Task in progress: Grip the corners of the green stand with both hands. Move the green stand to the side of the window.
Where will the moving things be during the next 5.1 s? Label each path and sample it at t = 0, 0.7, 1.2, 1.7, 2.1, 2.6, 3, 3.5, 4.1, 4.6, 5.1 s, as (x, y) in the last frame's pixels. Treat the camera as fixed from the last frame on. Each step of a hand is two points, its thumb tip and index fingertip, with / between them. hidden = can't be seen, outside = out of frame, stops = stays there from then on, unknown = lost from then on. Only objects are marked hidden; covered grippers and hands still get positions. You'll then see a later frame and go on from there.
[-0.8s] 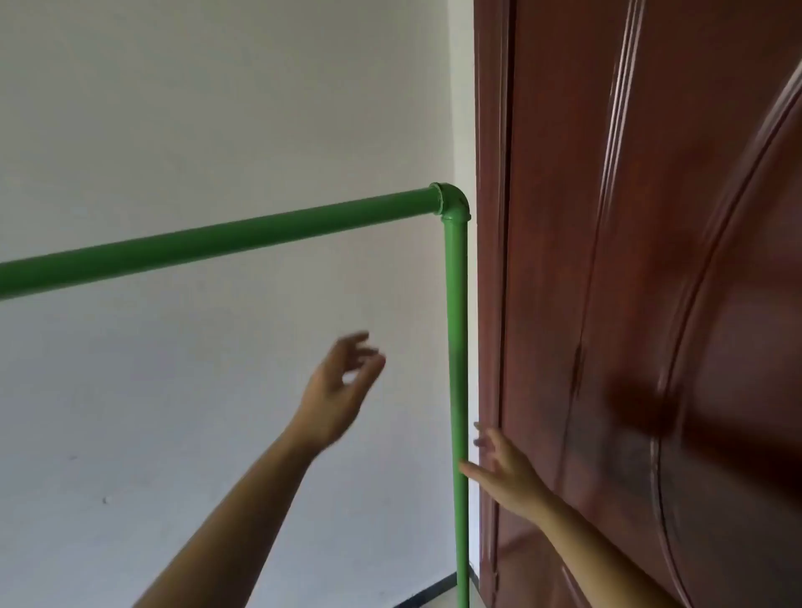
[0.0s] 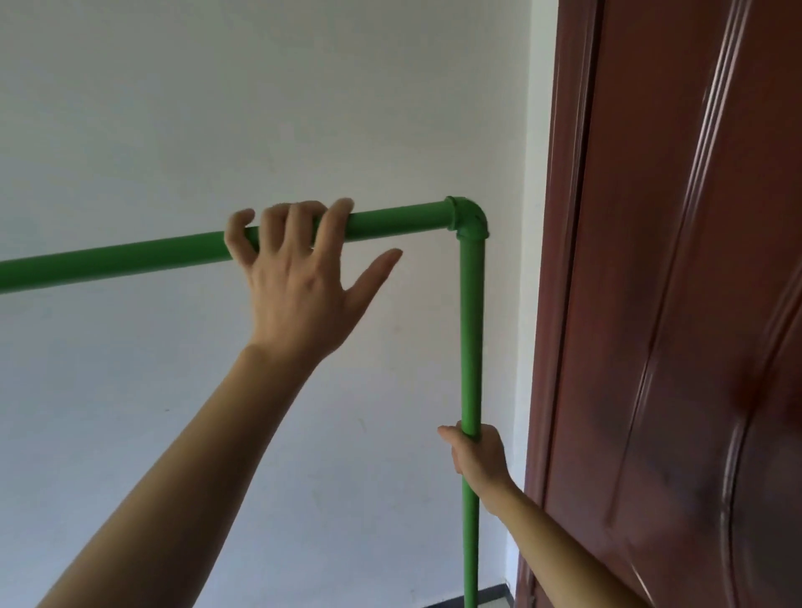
green pipe stand: (471, 248) (206, 287) (191, 284) (195, 282) (180, 295) (137, 312) outside outside outside outside outside
left hand: (390, 245)/(339, 208) (128, 262)/(57, 264) (118, 258)/(54, 259) (71, 236)/(81, 260) outside/(5, 260) outside outside outside outside unknown

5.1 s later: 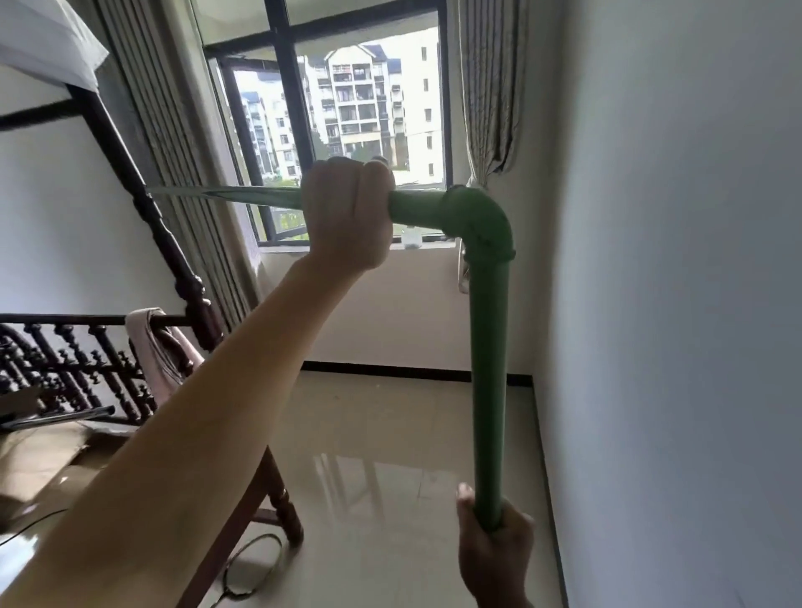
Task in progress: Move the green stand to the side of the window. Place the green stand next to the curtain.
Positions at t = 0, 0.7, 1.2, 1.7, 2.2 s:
green pipe stand: (490, 276) (432, 226) (452, 195) (475, 179) (496, 168)
left hand: (368, 166)/(376, 181) (375, 165)/(375, 181) (420, 150)/(414, 176) (443, 151)/(434, 169) (478, 157)/(464, 158)
right hand: (454, 490)/(470, 539) (414, 345)/(416, 357) (448, 285)/(460, 298) (466, 254)/(470, 266) (483, 228)/(488, 239)

